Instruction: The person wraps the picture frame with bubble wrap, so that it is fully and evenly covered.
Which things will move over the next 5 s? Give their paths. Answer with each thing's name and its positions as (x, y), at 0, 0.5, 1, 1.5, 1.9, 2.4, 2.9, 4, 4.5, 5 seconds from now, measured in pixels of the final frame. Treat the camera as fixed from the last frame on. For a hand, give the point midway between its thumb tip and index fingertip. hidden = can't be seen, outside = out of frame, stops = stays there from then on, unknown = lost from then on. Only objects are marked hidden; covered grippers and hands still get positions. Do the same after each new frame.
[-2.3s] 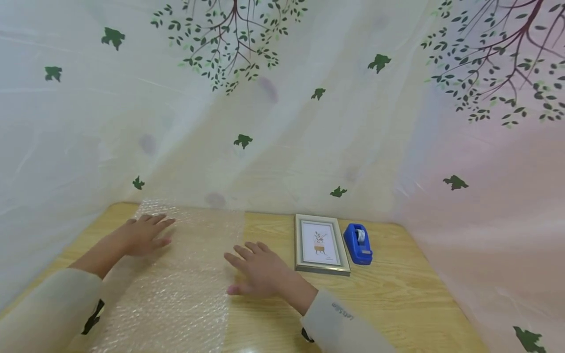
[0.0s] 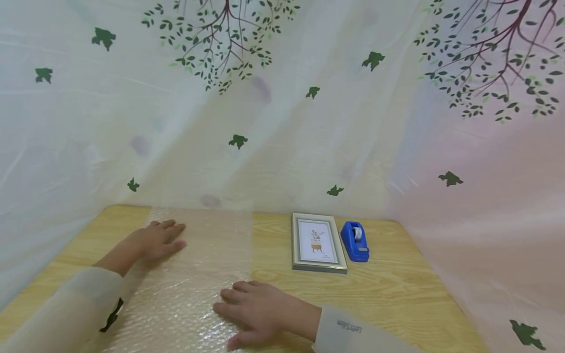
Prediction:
clear bubble wrap sheet: (177, 272) (189, 272) (200, 271) (211, 271) (217, 271) (218, 271) (220, 272) (223, 275) stops
right hand: (219, 325) (230, 325) (243, 326) (254, 329) (260, 330) (267, 325) (278, 318) (290, 300) stops

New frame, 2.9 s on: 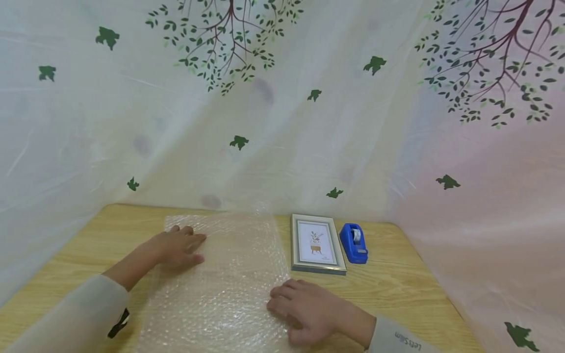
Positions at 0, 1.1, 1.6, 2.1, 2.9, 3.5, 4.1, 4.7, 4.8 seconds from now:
left hand: (205, 248) (187, 266) (187, 266) (188, 262) (184, 268) stops
right hand: (278, 318) (290, 300) (289, 299) (288, 299) (296, 283) (307, 249) (317, 216) (324, 216) (326, 218)

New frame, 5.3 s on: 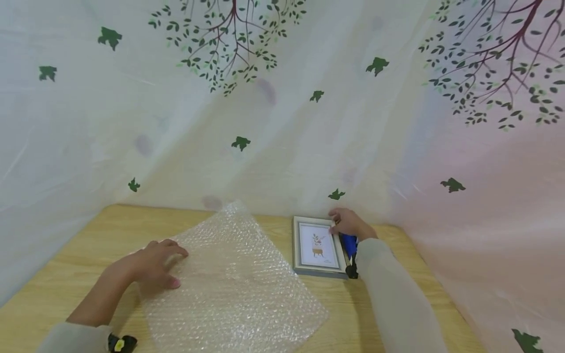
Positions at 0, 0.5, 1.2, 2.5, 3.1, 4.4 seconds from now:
picture frame with plant print: (319, 245) (318, 246) (319, 248) (318, 241) (318, 240) (321, 218)
right hand: (329, 223) (329, 226) (329, 227) (329, 209) (332, 202) (347, 178)

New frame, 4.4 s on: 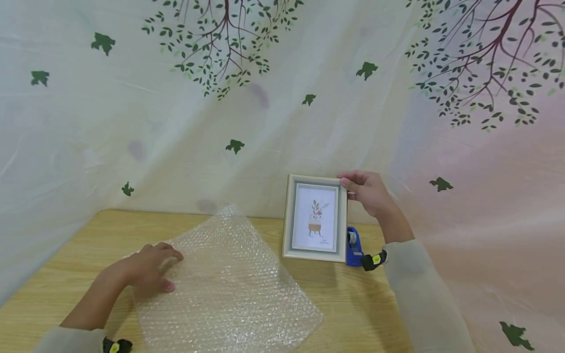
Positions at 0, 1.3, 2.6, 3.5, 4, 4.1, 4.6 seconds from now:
picture frame with plant print: (315, 218) (250, 253) (219, 279) stops
right hand: (340, 179) (278, 210) (247, 236) (244, 240) (244, 239) (244, 240) (244, 245)

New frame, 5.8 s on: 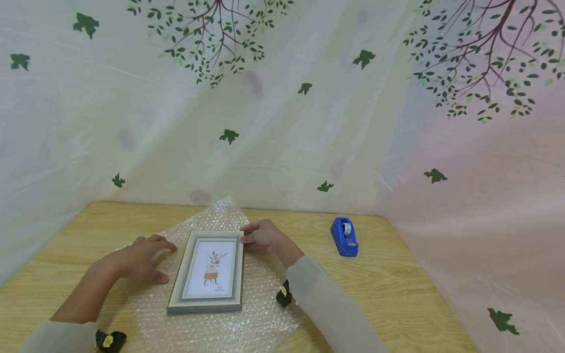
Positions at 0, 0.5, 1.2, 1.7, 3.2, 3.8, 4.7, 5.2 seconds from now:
left hand: (174, 266) (174, 266) (171, 263) (141, 247) (155, 219) (170, 221) (212, 227) (228, 241)

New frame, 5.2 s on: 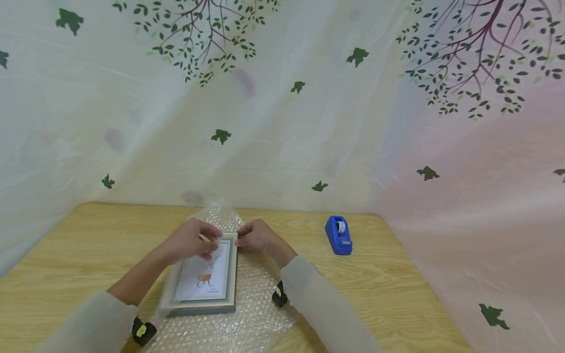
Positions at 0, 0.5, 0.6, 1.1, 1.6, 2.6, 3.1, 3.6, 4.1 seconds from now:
left hand: (221, 242) (222, 251) (223, 252) (223, 259) stops
right hand: (236, 240) (236, 240) (236, 240) (236, 241) (235, 241) (262, 242) (278, 257) (286, 271) (281, 265)

